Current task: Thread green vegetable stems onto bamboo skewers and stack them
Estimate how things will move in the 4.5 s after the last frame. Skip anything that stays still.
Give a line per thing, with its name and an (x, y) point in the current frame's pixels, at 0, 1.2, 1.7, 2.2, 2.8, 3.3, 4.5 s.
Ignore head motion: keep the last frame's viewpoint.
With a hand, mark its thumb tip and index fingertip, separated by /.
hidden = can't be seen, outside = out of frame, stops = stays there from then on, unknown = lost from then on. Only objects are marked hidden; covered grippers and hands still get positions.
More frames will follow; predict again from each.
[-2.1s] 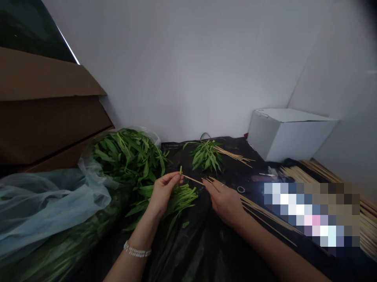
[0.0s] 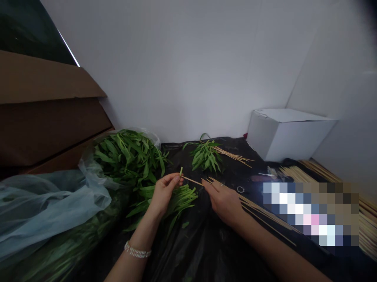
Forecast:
bamboo skewer: (199, 183) (199, 186) (198, 188) (200, 189) (198, 197) (197, 195) (199, 191)
leafy green stem: (176, 191) (179, 194) (184, 197) (189, 201) (189, 211) (189, 210) (188, 205)
left hand: (181, 176)/(182, 175) (185, 181)/(185, 180) (190, 185)/(190, 185) (191, 189)/(192, 186) (194, 196)/(193, 197) (191, 195)/(190, 197) (169, 174)/(166, 167)
right hand: (209, 190)/(202, 181) (208, 194)/(201, 184) (207, 195)/(200, 186) (206, 195)/(201, 192) (202, 201)/(201, 203) (202, 200)/(200, 200) (205, 195)/(201, 194)

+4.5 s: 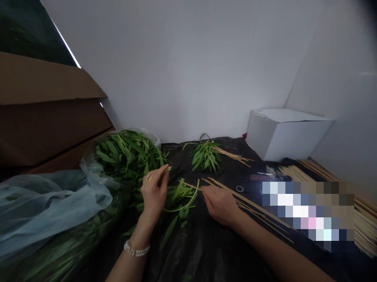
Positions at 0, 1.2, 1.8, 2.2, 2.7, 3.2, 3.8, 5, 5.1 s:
leafy green stem: (163, 188) (175, 196) (176, 197) (175, 197) (176, 198) (179, 200) (183, 197) stops
left hand: (170, 173)/(167, 166) (180, 177)/(176, 173) (181, 176)/(180, 172) (182, 176)/(181, 173) (183, 178)/(181, 174) (186, 180)/(185, 178) (186, 179)/(185, 177) (177, 174)/(177, 168) (175, 173)/(177, 169)
right hand: (205, 194)/(201, 193) (207, 190)/(203, 188) (206, 191)/(201, 188) stops

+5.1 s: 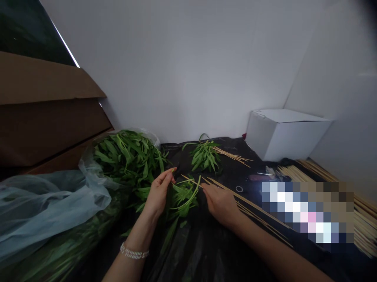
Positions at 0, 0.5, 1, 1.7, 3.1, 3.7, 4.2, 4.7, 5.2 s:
bamboo skewer: (201, 186) (199, 187) (199, 187) (199, 187) (199, 187) (227, 160) (222, 177) (198, 185) (199, 184)
leafy green stem: (190, 200) (190, 202) (190, 202) (189, 202) (190, 205) (209, 168) (203, 196) (190, 204) (191, 204)
leafy green stem: (183, 196) (184, 198) (184, 198) (184, 198) (188, 203) (210, 173) (206, 192) (193, 204) (193, 203)
leafy green stem: (166, 190) (172, 195) (173, 196) (174, 196) (185, 202) (207, 164) (203, 185) (187, 203) (188, 202)
left hand: (175, 173)/(176, 169) (181, 177)/(180, 174) (181, 177)/(181, 175) (181, 177)/(181, 175) (196, 186)/(197, 186) (185, 184)/(184, 184) (179, 181)/(181, 180) (179, 178)/(179, 176) (182, 178)/(182, 174)
right hand: (206, 192)/(200, 186) (205, 192)/(200, 187) (205, 192)/(200, 187) (205, 193)/(199, 187) (205, 194)/(199, 189) (232, 169)/(227, 163) (225, 182)/(218, 177) (209, 192)/(201, 184) (209, 190)/(202, 182)

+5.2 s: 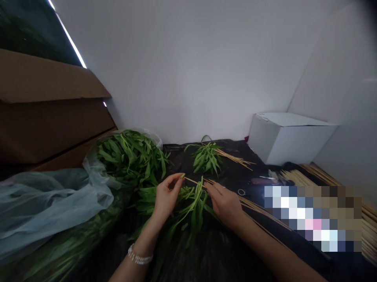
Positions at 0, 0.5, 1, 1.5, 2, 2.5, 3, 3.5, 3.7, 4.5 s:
bamboo skewer: (201, 186) (201, 187) (201, 188) (201, 188) (201, 190) (200, 191) (200, 189) (200, 193) stops
leafy green stem: (193, 205) (193, 207) (193, 207) (192, 207) (192, 208) (191, 209) (191, 210) stops
leafy green stem: (196, 205) (195, 207) (195, 207) (195, 208) (195, 209) (194, 210) stops
leafy green stem: (173, 195) (173, 197) (175, 198) (179, 201) (179, 203) (180, 204) (184, 205) (183, 207) stops
left hand: (184, 180)/(184, 175) (184, 179)/(183, 177) (185, 180)/(183, 176) (185, 182)/(184, 180) (187, 183)/(185, 181) (189, 185)/(188, 183) (196, 187)/(198, 183) (199, 190)/(197, 192) (200, 193)/(195, 194) (196, 191)/(193, 194)
right hand: (212, 192)/(204, 184) (212, 194)/(203, 185) (211, 194)/(203, 186) (211, 195)/(203, 187) (209, 196)/(201, 191) (208, 196)/(200, 194) (207, 196)/(200, 192) (206, 197)/(199, 194) (205, 197)/(199, 196) (205, 198)/(199, 198)

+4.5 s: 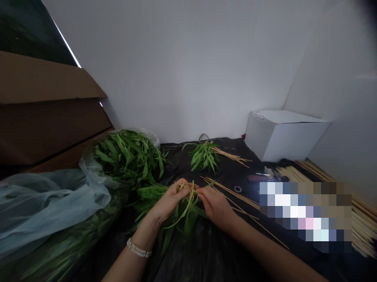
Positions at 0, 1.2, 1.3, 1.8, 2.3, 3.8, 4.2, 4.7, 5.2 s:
bamboo skewer: (195, 190) (196, 186) (197, 181) (225, 157) hidden hidden hidden hidden hidden
bamboo skewer: hidden hidden hidden hidden hidden hidden hidden (217, 185) (207, 174)
leafy green stem: (186, 209) (177, 203) (167, 198) (199, 151) hidden hidden hidden hidden hidden
leafy green stem: (189, 209) (179, 204) (170, 199) (200, 153) hidden hidden hidden hidden hidden
leafy green stem: (183, 206) (175, 203) (164, 197) (196, 151) hidden hidden hidden hidden hidden
leafy green stem: (178, 204) (171, 202) (161, 197) (194, 149) hidden hidden hidden hidden hidden
bunch of skewered greens: (209, 156) (209, 156) (209, 156) (209, 156) (209, 156) (198, 146) (198, 154) stops
left hand: (191, 188)/(189, 191) (191, 188)/(193, 190) (182, 180)/(184, 185) (192, 200)/(192, 189) (194, 205)/(196, 197) (194, 201)/(196, 198) (195, 201)/(197, 198) (177, 176)/(178, 179) (182, 182)/(182, 186)
right hand: (201, 195)/(195, 195) (203, 190)/(198, 186) (207, 185)/(203, 181) (230, 167)/(227, 165) unknown

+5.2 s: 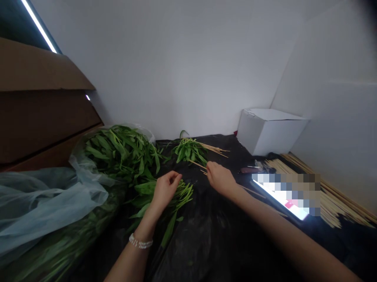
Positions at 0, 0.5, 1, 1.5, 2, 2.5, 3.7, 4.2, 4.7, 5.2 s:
bamboo skewer: (205, 168) (199, 168) (202, 169) (199, 172) (194, 178) (194, 178) (194, 180) (194, 182) (199, 174) (199, 175)
leafy green stem: hidden hidden (182, 192) (170, 186) (171, 187) (172, 187) (175, 189) (179, 193) (187, 188) (187, 189)
left hand: (182, 176)/(181, 181) (188, 178)/(186, 181) (189, 189)/(185, 190) (181, 173)/(180, 171) (180, 173)/(179, 169) (182, 173)/(180, 170) (186, 177)/(183, 177) (192, 181)/(189, 181) (192, 189)/(188, 191) (189, 195)/(186, 195)
right hand: (209, 171)/(208, 172) (207, 173)/(200, 168) (207, 173)/(203, 169) (205, 177)/(199, 172) (201, 183)/(194, 175) (200, 183)/(194, 175) (199, 185)/(194, 179) (199, 187)/(193, 180) (204, 177)/(200, 176) (203, 178)/(200, 177)

